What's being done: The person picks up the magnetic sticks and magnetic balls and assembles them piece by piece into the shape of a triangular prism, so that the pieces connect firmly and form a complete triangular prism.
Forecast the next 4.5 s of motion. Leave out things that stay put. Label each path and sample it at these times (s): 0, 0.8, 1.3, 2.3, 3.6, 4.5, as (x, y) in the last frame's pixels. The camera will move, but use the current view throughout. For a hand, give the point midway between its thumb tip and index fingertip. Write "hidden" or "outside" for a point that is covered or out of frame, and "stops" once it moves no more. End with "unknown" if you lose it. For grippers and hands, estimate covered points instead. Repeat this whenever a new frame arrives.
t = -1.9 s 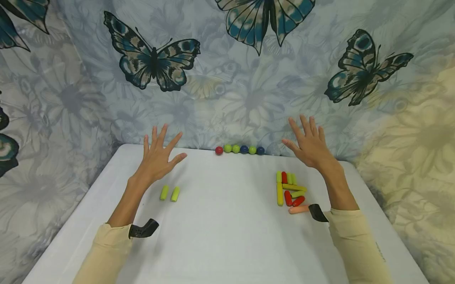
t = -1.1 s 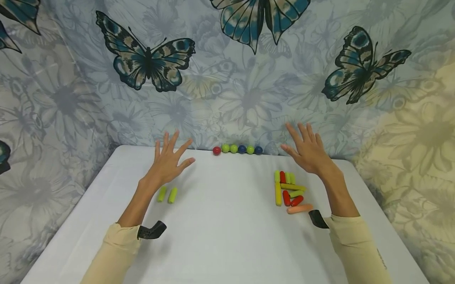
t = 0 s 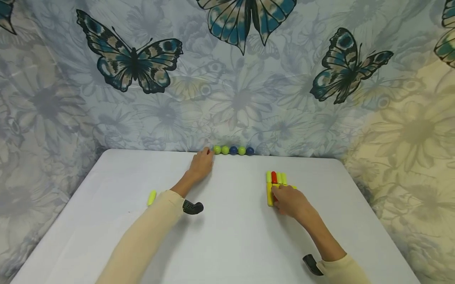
red magnetic ball: (209, 151) (202, 184) (204, 211) (207, 217) (207, 222) (210, 216)
short red magnetic stick: (277, 197) (276, 196) (248, 206) (220, 219) (221, 221) (224, 215)
blue magnetic ball: (250, 151) (250, 151) (250, 151) (250, 151) (250, 159) (238, 211)
left hand: (218, 157) (212, 183) (215, 213) (221, 223) (221, 226) (224, 218)
right hand: (281, 203) (284, 201) (253, 210) (226, 222) (256, 160) (242, 213)

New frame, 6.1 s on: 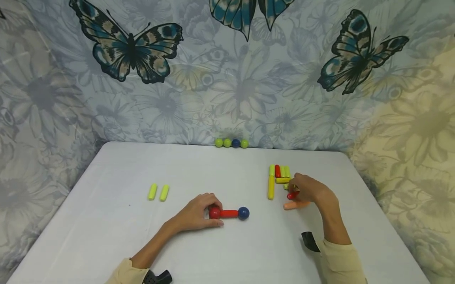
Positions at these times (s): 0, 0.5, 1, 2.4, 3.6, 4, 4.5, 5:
short red magnetic stick: (292, 196) (281, 184) (243, 198) stops
green magnetic ball: (245, 144) (245, 144) (245, 144) (245, 144) (241, 187) stops
left hand: (228, 218) (229, 217) (229, 217) (229, 217) (230, 217) (230, 217) (223, 210) (177, 191)
right hand: (298, 199) (285, 188) (247, 196) (251, 148) (242, 194) (244, 191) (248, 218) (248, 220)

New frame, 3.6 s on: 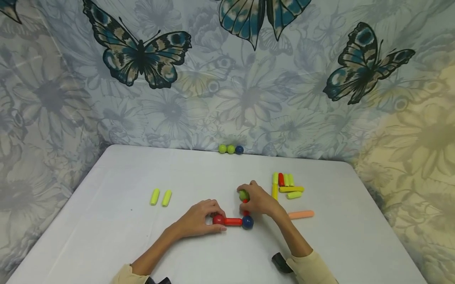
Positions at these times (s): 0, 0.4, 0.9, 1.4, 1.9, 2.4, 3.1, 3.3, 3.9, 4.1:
green magnetic ball: (244, 195) (244, 195) (244, 195) (244, 195) (244, 195) (233, 198) stops
short lime magnetic stick: (167, 198) (167, 198) (167, 198) (171, 195) (215, 206) (221, 205) (226, 207) stops
left hand: (232, 225) (232, 226) (225, 218) (179, 197) (222, 204) (228, 206) (233, 209) (234, 207) (230, 222) (229, 225)
right hand: (245, 201) (246, 198) (251, 227) (250, 228) (248, 226) (244, 220) (243, 221) (245, 225) stops

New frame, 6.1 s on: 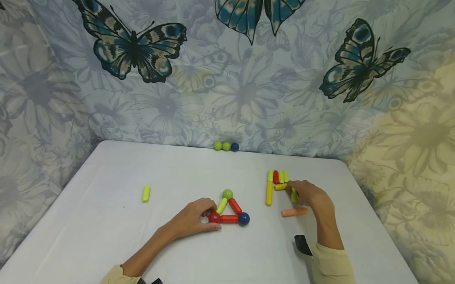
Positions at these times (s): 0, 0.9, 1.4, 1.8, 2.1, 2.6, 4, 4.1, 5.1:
short lime magnetic stick: (294, 195) (245, 192) (217, 210) (212, 214) (214, 212) stops
short lime magnetic stick: (286, 177) (286, 177) (286, 177) (286, 177) (286, 177) (286, 177) (287, 179) (288, 180) (263, 180)
right hand: (302, 200) (252, 197) (222, 214) (218, 218) (220, 216) (222, 214) (292, 181) (293, 182) (270, 182)

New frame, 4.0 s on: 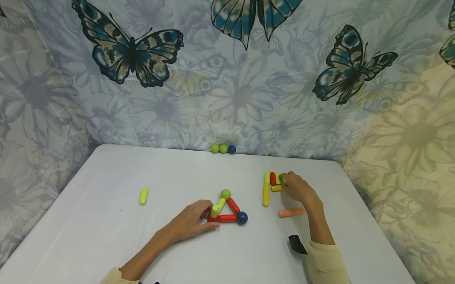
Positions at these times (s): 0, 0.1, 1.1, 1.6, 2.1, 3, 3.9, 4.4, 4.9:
short lime magnetic stick: (284, 180) (284, 181) (259, 181) (245, 209) stops
blue magnetic ball: (232, 149) (232, 149) (232, 149) (232, 149) (232, 149) (235, 155) (246, 199) stops
right hand: (288, 182) (289, 183) (267, 183) (250, 212) (248, 213) (241, 158) (249, 204) (254, 217) (246, 220)

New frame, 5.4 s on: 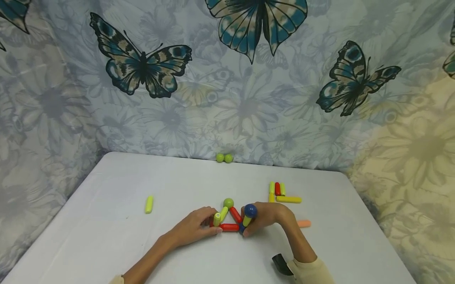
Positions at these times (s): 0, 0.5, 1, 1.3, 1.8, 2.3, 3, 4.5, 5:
green magnetic ball: (220, 158) (220, 158) (220, 173) (220, 184) (220, 206) (214, 209) (212, 206) (213, 210) (214, 210)
short lime magnetic stick: (283, 189) (283, 189) (283, 189) (283, 189) (283, 189) (283, 189) hidden (280, 183) (241, 197)
left hand: (227, 226) (222, 213) (229, 158) (222, 166) (230, 206) (224, 212) (225, 222) (225, 228) (225, 229)
right hand: (251, 231) (251, 231) (250, 231) (249, 232) (250, 232) (250, 231) (276, 192) (287, 185) (248, 200)

